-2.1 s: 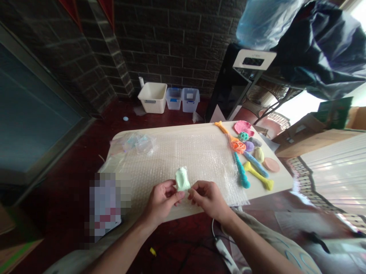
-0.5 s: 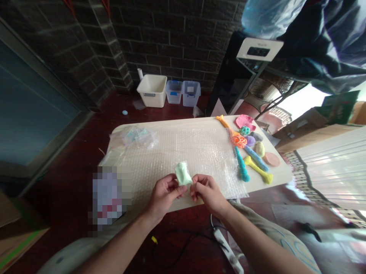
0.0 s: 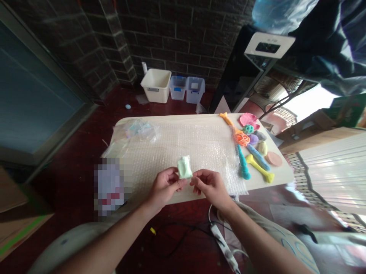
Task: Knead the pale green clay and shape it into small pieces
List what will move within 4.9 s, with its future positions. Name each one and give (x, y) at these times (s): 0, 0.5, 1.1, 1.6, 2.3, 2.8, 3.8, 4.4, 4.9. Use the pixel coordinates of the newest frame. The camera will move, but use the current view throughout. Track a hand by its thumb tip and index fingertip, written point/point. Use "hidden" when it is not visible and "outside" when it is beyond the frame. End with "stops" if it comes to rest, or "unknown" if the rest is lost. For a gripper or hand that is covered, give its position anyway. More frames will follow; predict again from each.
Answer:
pale green clay in clear plastic wrapper: (185, 168) (190, 175) (183, 199) (176, 199) (132, 187) (157, 173) (149, 166) (177, 166) (187, 166)
left hand: (189, 181)/(185, 176) (194, 192)/(189, 182) (200, 226)/(191, 211) (188, 224)/(182, 211) (149, 184)/(150, 191) (167, 172)/(168, 175) (155, 166)/(155, 165) (182, 169)/(178, 165) (196, 173)/(187, 162)
right hand: (192, 177)/(191, 180) (195, 188)/(199, 192) (191, 217)/(195, 215) (182, 219)/(188, 218) (166, 220)/(170, 205) (207, 217)/(209, 216) (162, 174)/(164, 167) (185, 178)/(186, 178) (198, 176)/(198, 183)

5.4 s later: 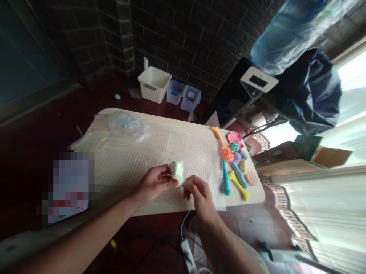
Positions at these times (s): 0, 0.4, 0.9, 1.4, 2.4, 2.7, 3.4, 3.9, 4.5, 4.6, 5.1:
pale green clay in clear plastic wrapper: (178, 174) (179, 173) (182, 184) (185, 179) (175, 184) (172, 174) (173, 181) (177, 177) (179, 175) (177, 176) (179, 194)
left hand: (181, 183)/(180, 176) (182, 183)/(182, 180) (179, 193)/(180, 182) (175, 176)/(176, 178) (171, 172)/(171, 177) (165, 163)/(163, 169) (165, 167)/(165, 172) (171, 172)/(169, 170) (169, 170)/(168, 174) (169, 170)/(168, 173) (175, 188)/(174, 189)
right hand: (185, 182)/(185, 191) (180, 183)/(181, 184) (184, 184)/(184, 176) (186, 181)/(187, 175) (179, 183)/(177, 181) (190, 177)/(187, 172) (184, 185)/(182, 180) (187, 179)/(188, 180) (188, 179)/(187, 182) (183, 183)/(185, 191) (183, 185)/(184, 190)

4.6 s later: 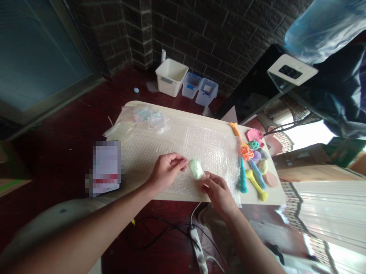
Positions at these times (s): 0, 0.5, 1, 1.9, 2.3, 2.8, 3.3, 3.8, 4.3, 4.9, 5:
pale green clay in clear plastic wrapper: (196, 169) (198, 185) (194, 180) (187, 179) (183, 176) (179, 165) (176, 155) (183, 158) (184, 151) (187, 153) (188, 154)
left hand: (189, 162)/(188, 165) (194, 179)/(193, 181) (192, 170)/(191, 172) (186, 170)/(185, 175) (184, 165)/(183, 171) (176, 155)/(177, 159) (172, 147)/(174, 151) (182, 151)/(182, 156) (182, 145)/(181, 150) (186, 158)/(182, 155) (187, 161)/(184, 154)
right hand: (202, 176)/(202, 183) (203, 177)/(203, 182) (203, 172)/(202, 179) (198, 174)/(199, 181) (193, 172)/(193, 179) (189, 158)/(189, 166) (186, 152)/(187, 158) (194, 156)/(193, 162) (199, 155)/(203, 150) (191, 160)/(191, 161) (192, 159)/(192, 160)

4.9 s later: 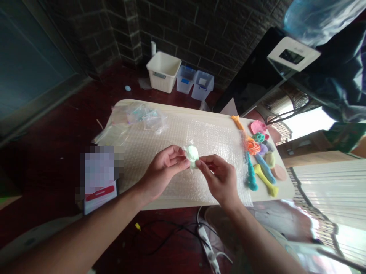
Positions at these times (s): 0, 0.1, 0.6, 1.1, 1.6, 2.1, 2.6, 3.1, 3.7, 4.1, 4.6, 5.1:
pale green clay in clear plastic wrapper: (192, 155) (194, 155) (192, 166) (194, 162) (199, 168) (197, 170) (195, 167) (192, 163) (191, 168) (205, 182) (200, 196) (197, 191)
left hand: (192, 162)/(187, 158) (193, 164)/(189, 156) (196, 170)/(195, 164) (198, 163)/(198, 162) (205, 172)/(204, 165) (204, 171)/(202, 167) (200, 168)/(201, 165) (195, 163)/(192, 155) (199, 162)/(189, 165) (204, 170)/(197, 180) (195, 179)/(186, 191) (194, 183)/(189, 186)
right hand: (198, 162)/(197, 162) (199, 161)/(198, 162) (197, 168)/(196, 173) (208, 165)/(205, 174) (203, 172)/(202, 175) (197, 173)/(202, 178) (198, 171)/(200, 171) (204, 167)/(203, 175) (203, 191)/(198, 171) (211, 194)/(207, 176) (207, 220)/(201, 190) (199, 206)/(198, 185)

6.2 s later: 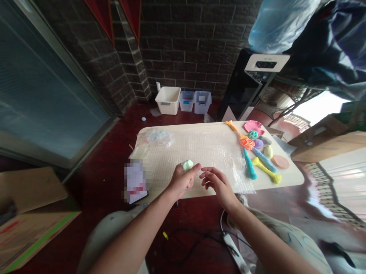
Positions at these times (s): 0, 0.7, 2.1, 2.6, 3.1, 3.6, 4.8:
pale green clay in clear plastic wrapper: (188, 166) (179, 155) (198, 165) (198, 167) (203, 161) (199, 164) (203, 171)
left hand: (202, 165)/(193, 176) (190, 151)/(185, 161) (202, 169)/(200, 171) (203, 173)/(201, 173) (199, 165)/(196, 162) (195, 161)/(194, 157) (199, 165)/(195, 164)
right hand: (206, 172)/(202, 172) (202, 165)/(196, 169) (200, 170)/(202, 171) (203, 167)/(203, 167) (207, 162)/(209, 162) (200, 168)/(200, 165) (205, 164)/(205, 169)

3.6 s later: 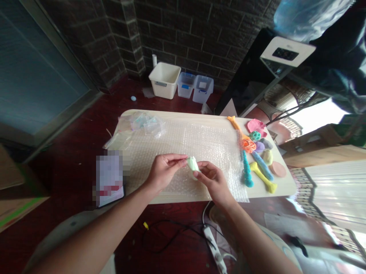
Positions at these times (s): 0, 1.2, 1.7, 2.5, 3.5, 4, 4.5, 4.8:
pale green clay in clear plastic wrapper: (193, 166) (197, 175) (197, 171) (196, 174) (197, 179) (201, 170) (197, 176) (193, 168)
left hand: (189, 162)/(188, 156) (193, 167)/(188, 165) (194, 164)/(188, 162) (196, 165)/(188, 164) (199, 170)/(197, 170) (205, 173)/(204, 166) (199, 173)/(198, 171) (194, 166)/(191, 162)
right hand: (195, 172)/(194, 167) (201, 167)/(200, 172) (202, 163)/(201, 169) (204, 165)/(203, 170) (202, 170)/(200, 172) (211, 163)/(207, 168) (205, 168)/(206, 178) (206, 167)/(207, 179)

